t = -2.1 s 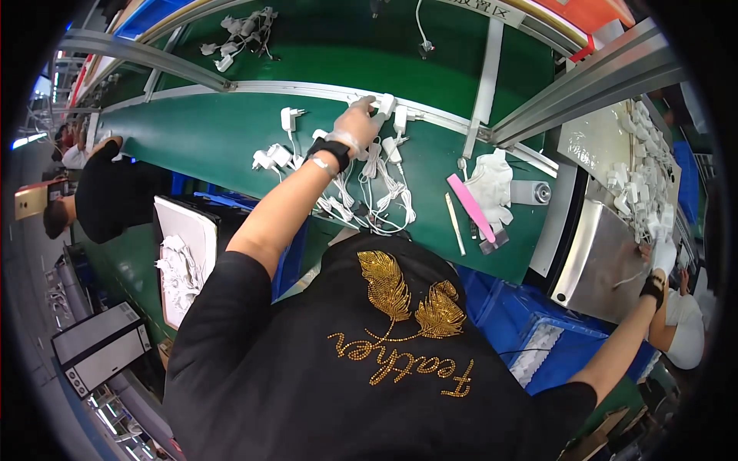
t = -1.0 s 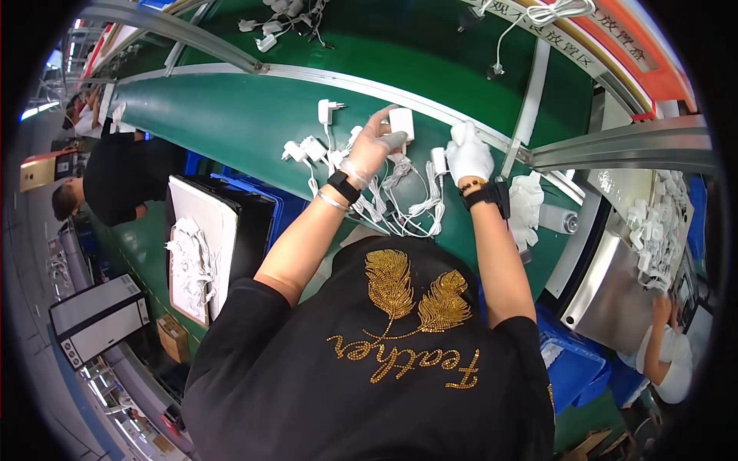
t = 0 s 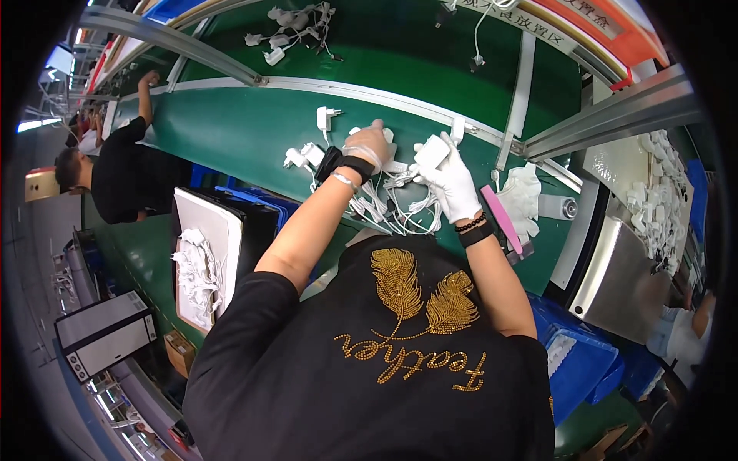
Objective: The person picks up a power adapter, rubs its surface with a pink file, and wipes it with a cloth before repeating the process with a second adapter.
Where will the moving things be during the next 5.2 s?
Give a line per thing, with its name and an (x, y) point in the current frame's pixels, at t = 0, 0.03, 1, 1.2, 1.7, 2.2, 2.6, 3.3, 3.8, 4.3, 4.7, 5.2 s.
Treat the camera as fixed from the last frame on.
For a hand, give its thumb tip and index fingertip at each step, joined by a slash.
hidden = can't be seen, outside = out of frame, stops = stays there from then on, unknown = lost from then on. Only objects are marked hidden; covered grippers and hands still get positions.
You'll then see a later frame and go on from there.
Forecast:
white power adapter: (386, 138) (387, 136) (439, 178) (441, 178) (448, 195) (438, 186) (443, 186) (447, 182) (444, 182) (446, 184) stops
white power adapter: (432, 153) (431, 153) (489, 193) (487, 196) (488, 203) (472, 190) (474, 182) (473, 174) (473, 174) (476, 176) (474, 178) (474, 183)
left hand: (395, 145)/(377, 129) (394, 144)/(376, 129) (447, 220)/(439, 139) (452, 214)/(449, 148) (455, 221)/(457, 168) (462, 181)/(463, 164) (460, 164)/(463, 156) (452, 160)/(460, 151) (454, 159)/(461, 150) (457, 162)/(461, 152) stops
right hand: (425, 165)/(438, 135) (424, 166)/(439, 134) (459, 211)/(485, 163) (460, 215)/(484, 169) (458, 226)/(489, 173) (454, 220)/(478, 155) (460, 229)/(497, 173) (453, 244)/(450, 216) (482, 213)/(498, 183) (480, 222)/(490, 193) (487, 221)/(495, 198) (497, 220)/(506, 197)

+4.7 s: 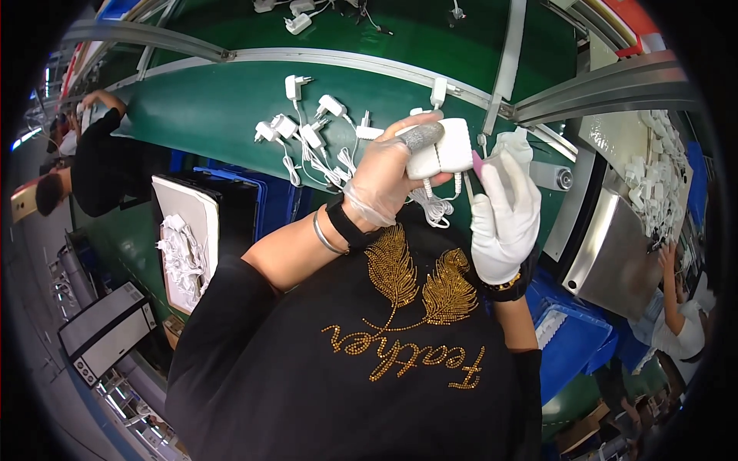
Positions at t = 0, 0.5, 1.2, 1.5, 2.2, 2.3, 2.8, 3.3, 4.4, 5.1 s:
white power adapter: (421, 153) (421, 158) (423, 147) (465, 147) (506, 207) (516, 214) (548, 176) (563, 167) hidden hidden
white power adapter: (454, 145) (454, 151) (471, 146) (491, 164) (541, 215) (548, 212) (554, 227) (576, 222) hidden hidden
bunch of white power adapters: (307, 10) (307, 10) (307, 10) (307, 10) (361, 12) (352, 7) (363, 32) (377, 110) (349, 110) (349, 110)
white power adapter: hidden hidden hidden hidden hidden hidden hidden (428, 58) (424, 64) (281, 88)
left hand: (430, 129)/(436, 117) (432, 133)/(437, 121) (445, 144)/(448, 129) (480, 134)/(485, 119) (415, 21)/(403, 1) (394, 15)/(389, 5) (348, 59)/(350, 46) (369, 191)/(378, 181) (420, 80)/(408, 64) (375, 128)/(359, 86)
right hand: (470, 193)/(478, 169) (481, 192)/(492, 167) (456, 164)/(484, 134) (447, 154)/(477, 127) (574, 239)/(521, 178) (571, 228)/(527, 176) (553, 204)/(517, 179) (577, 207)/(549, 193) (667, 195)/(671, 185) (433, 99)/(455, 74)

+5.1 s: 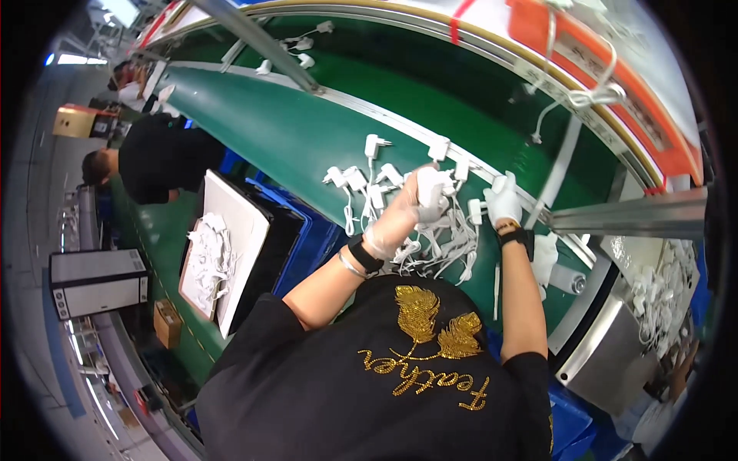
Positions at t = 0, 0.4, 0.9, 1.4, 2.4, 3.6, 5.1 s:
white power adapter: (461, 169) (461, 169) (461, 169) (461, 169) (461, 169) (471, 166) (449, 199)
white power adapter: (430, 187) (457, 225) (488, 268) (485, 278) (490, 299) (540, 280) (628, 338)
white power adapter: (499, 184) (504, 216) (499, 253) (500, 262) (502, 272) (545, 245) (643, 316)
left hand: (443, 210)/(437, 168) (456, 245)/(458, 185) (468, 268)/(472, 214) (471, 271)/(476, 229) (480, 290)/(480, 251) (478, 187)/(470, 164) (460, 228)/(459, 177)
right hand: (487, 190)/(510, 171) (483, 231)/(516, 193) (474, 270)/(512, 221) (477, 270)/(504, 237) (492, 285)/(521, 250) (558, 265)/(527, 251) (646, 333)/(633, 312)

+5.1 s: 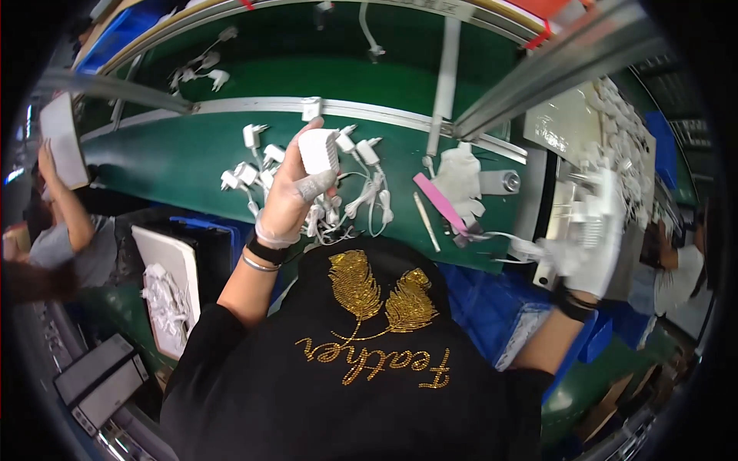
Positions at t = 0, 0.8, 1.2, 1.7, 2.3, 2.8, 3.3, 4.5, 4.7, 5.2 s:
white power adapter: (318, 152) (337, 171) (302, 168) (335, 168) (327, 175) (335, 166) (341, 182) (391, 180) (432, 173) (478, 167)
white power adapter: hidden (368, 130) (359, 130) (396, 164) (397, 168) (390, 177) (392, 186) (415, 172) (460, 156) (491, 211)
left hand: (332, 174)/(320, 127) (358, 196)/(328, 141) (331, 186)/(305, 135) (363, 187)/(347, 132) (360, 199)/(339, 135) (361, 206)/(339, 132) (359, 212)/(348, 149) (370, 203)/(365, 162) (343, 150)/(327, 119) (343, 157)/(331, 130)
right hand: (614, 206)/(588, 190) (359, 153)/(360, 124) (351, 136)/(356, 113) (377, 183)/(397, 141) (375, 196)/(399, 136) (370, 211)/(393, 142) (366, 219)/(385, 157) (379, 200)/(398, 152) (492, 162)/(418, 130) (489, 191)/(430, 152)

